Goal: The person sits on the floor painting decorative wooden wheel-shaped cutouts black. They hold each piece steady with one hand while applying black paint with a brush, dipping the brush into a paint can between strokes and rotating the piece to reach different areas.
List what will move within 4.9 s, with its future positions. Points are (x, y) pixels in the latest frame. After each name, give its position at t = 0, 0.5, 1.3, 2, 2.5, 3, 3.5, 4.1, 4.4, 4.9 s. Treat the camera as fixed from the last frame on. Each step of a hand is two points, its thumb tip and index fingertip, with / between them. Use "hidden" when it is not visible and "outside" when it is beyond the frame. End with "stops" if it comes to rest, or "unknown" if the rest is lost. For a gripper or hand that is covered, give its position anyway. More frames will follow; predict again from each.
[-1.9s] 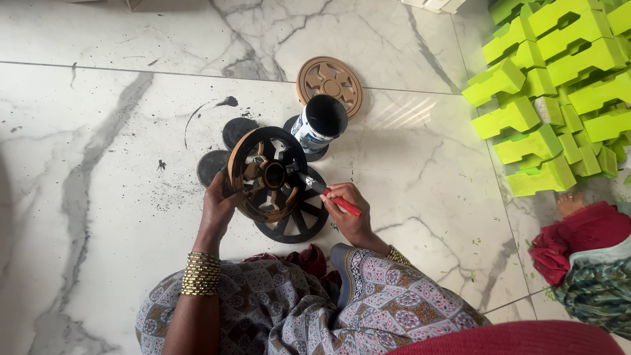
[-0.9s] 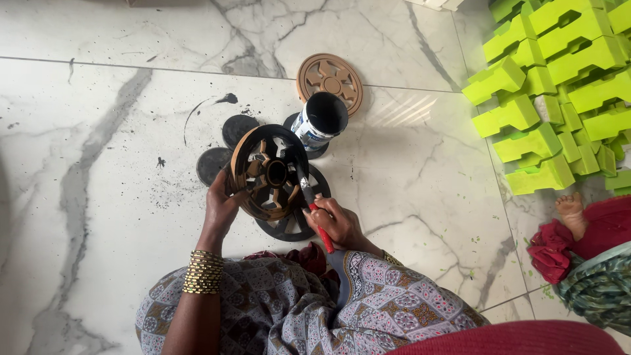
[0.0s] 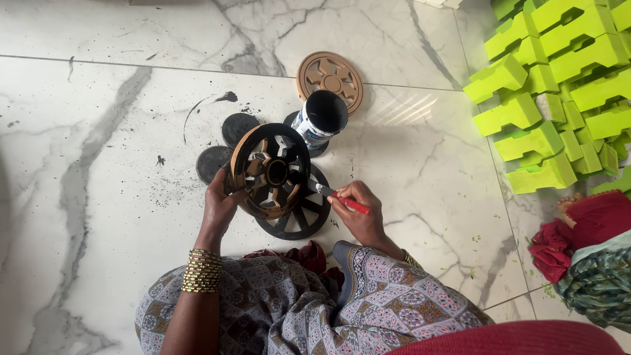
partly black-painted wooden wheel: (270, 172) (271, 171) (272, 172) (272, 172) (272, 172) (271, 172) (271, 172) (263, 170) (256, 168) (255, 169)
red-handled paintbrush: (333, 195) (342, 174) (336, 200) (340, 196) (336, 157) (345, 168) (298, 193) (357, 165) (400, 147) (482, 128)
left hand: (248, 191)/(240, 165) (246, 192)/(241, 169) (248, 191)/(242, 168) (247, 192)/(240, 166) (247, 192)/(240, 165) (248, 191)/(241, 165) (246, 193)/(240, 165) (236, 184)/(232, 164) (233, 180)/(227, 163) (240, 189)/(223, 162)
right hand: (330, 198)/(345, 197) (335, 176)/(348, 176) (335, 202)/(347, 199) (337, 197)/(348, 195) (329, 162)/(342, 160) (339, 170)/(350, 167) (296, 203)/(310, 204) (356, 168)/(369, 167) (412, 158)/(430, 157) (506, 142)/(528, 139)

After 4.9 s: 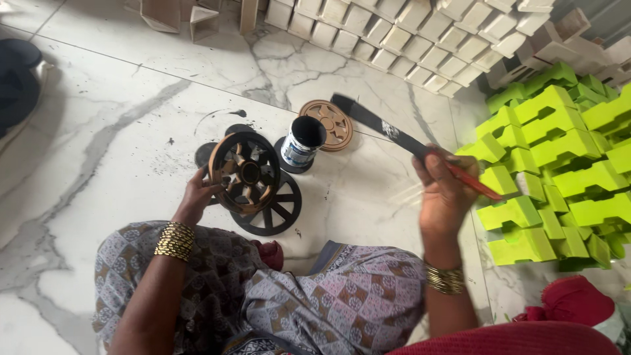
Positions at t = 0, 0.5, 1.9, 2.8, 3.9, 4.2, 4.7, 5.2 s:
partly black-painted wooden wheel: (245, 172) (246, 175) (245, 176) (250, 175) (245, 184) (254, 182) (261, 182) (262, 183)
red-handled paintbrush: (416, 147) (343, 141) (345, 152) (368, 165) (366, 177) (371, 182) (321, 171) (303, 186)
left hand: (226, 183)/(220, 160) (225, 190)/(221, 168) (223, 191)/(218, 171) (230, 191)/(226, 170) (227, 200)/(222, 180) (232, 196)/(230, 178) (238, 196)/(234, 181) (239, 197)/(235, 183)
right hand: (434, 160)/(453, 161) (342, 143)/(351, 143) (339, 151)/(345, 149) (375, 163)/(378, 163) (379, 176)/(381, 181) (385, 181)/(384, 184) (329, 177)/(337, 175) (306, 193)/(311, 193)

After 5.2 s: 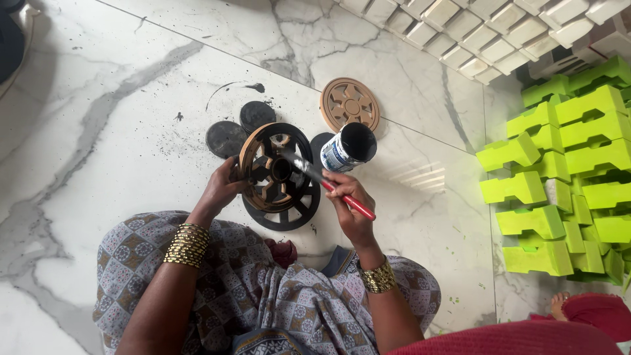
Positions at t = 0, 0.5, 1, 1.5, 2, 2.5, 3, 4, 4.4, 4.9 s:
partly black-painted wooden wheel: (276, 168) (276, 167) (275, 168) (282, 172) (288, 174) (290, 175) (287, 173) (284, 173) (277, 172) (277, 172)
red-handled paintbrush: (325, 183) (319, 179) (313, 179) (324, 180) (341, 179) (346, 178) (330, 198) (383, 179) (382, 162) (370, 161)
left hand: (250, 181)/(246, 165) (248, 182)/(246, 161) (246, 183)/(244, 159) (253, 189)/(250, 169) (260, 193)/(259, 173) (264, 194)/(262, 175) (263, 191)/(260, 169) (255, 191)/(253, 164) (245, 189)/(243, 173) (245, 189)/(243, 171)
right hand: (328, 191)/(334, 193) (319, 190)/(324, 191) (315, 189)/(322, 189) (328, 191)/(327, 190) (339, 188)/(344, 186) (345, 184)/(349, 183) (338, 209)/(332, 208) (380, 187)/(390, 190) (382, 164)/(387, 165) (365, 159)/(371, 160)

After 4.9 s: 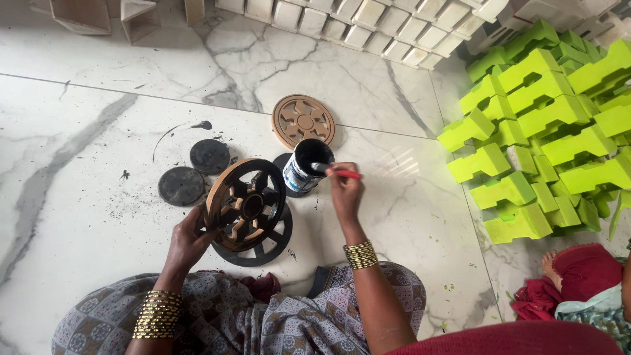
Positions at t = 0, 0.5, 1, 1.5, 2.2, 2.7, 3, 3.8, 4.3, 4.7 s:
red-handled paintbrush: (335, 172) (361, 178) (324, 192) (300, 203) (303, 209) (296, 218) (295, 217) (318, 195) (280, 209) (295, 204)
left hand: (216, 229)/(210, 211) (220, 224)/(213, 209) (229, 225)/(222, 204) (234, 228)/(229, 211) (234, 228)/(226, 200) (234, 227)/(227, 205) (232, 228)/(225, 204) (220, 223)/(214, 204) (214, 219)/(208, 199) (213, 220)/(208, 201)
right hand: (330, 170)/(336, 170) (376, 178)/(377, 181) (329, 196)/(336, 194) (303, 213)/(308, 213) (304, 218)/(311, 220) (305, 226)/(302, 232) (303, 225)/(303, 229) (317, 202)/(325, 203) (294, 224)/(297, 227) (298, 213)/(300, 218)

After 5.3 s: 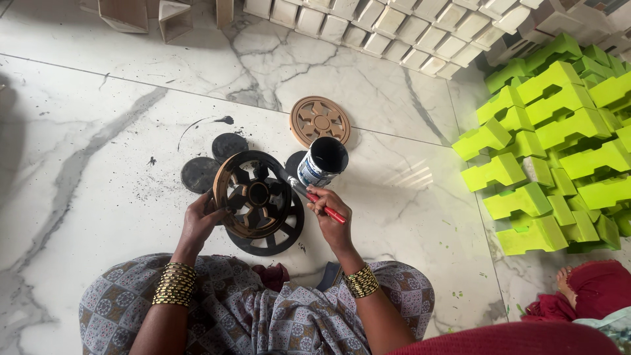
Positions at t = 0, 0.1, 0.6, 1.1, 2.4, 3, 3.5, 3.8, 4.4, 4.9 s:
red-handled paintbrush: (312, 196) (305, 197) (310, 197) (306, 197) (298, 193) (301, 194) (307, 193) (327, 190) (310, 191) (315, 191)
right hand: (311, 204)/(319, 210) (305, 205)/(314, 212) (309, 205)/(317, 213) (307, 208)/(311, 215) (297, 201)/(305, 206) (300, 202)/(309, 209) (304, 199)/(312, 204) (323, 196)/(332, 200) (319, 197)/(328, 196) (322, 195)/(331, 193)

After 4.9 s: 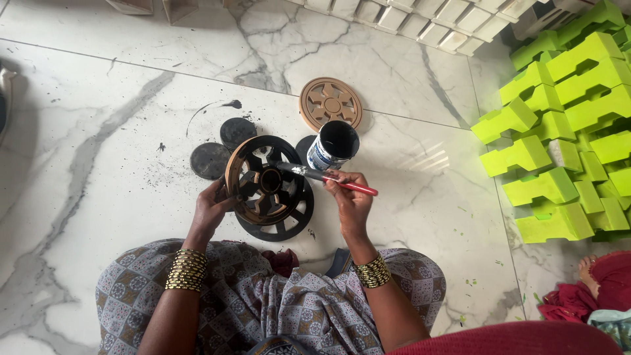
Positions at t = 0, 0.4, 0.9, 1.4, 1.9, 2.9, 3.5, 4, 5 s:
red-handled paintbrush: (324, 177) (327, 177) (313, 176) (345, 169) (324, 170) (292, 192) (304, 184) (344, 174) (323, 186)
right hand: (332, 181)/(341, 179) (331, 179)/(339, 178) (316, 180)/(324, 179) (351, 168)/(359, 169) (326, 175)/(334, 175) (298, 197)/(305, 195) (304, 192)/(309, 194) (337, 175)/(345, 173) (327, 193)/(335, 192)

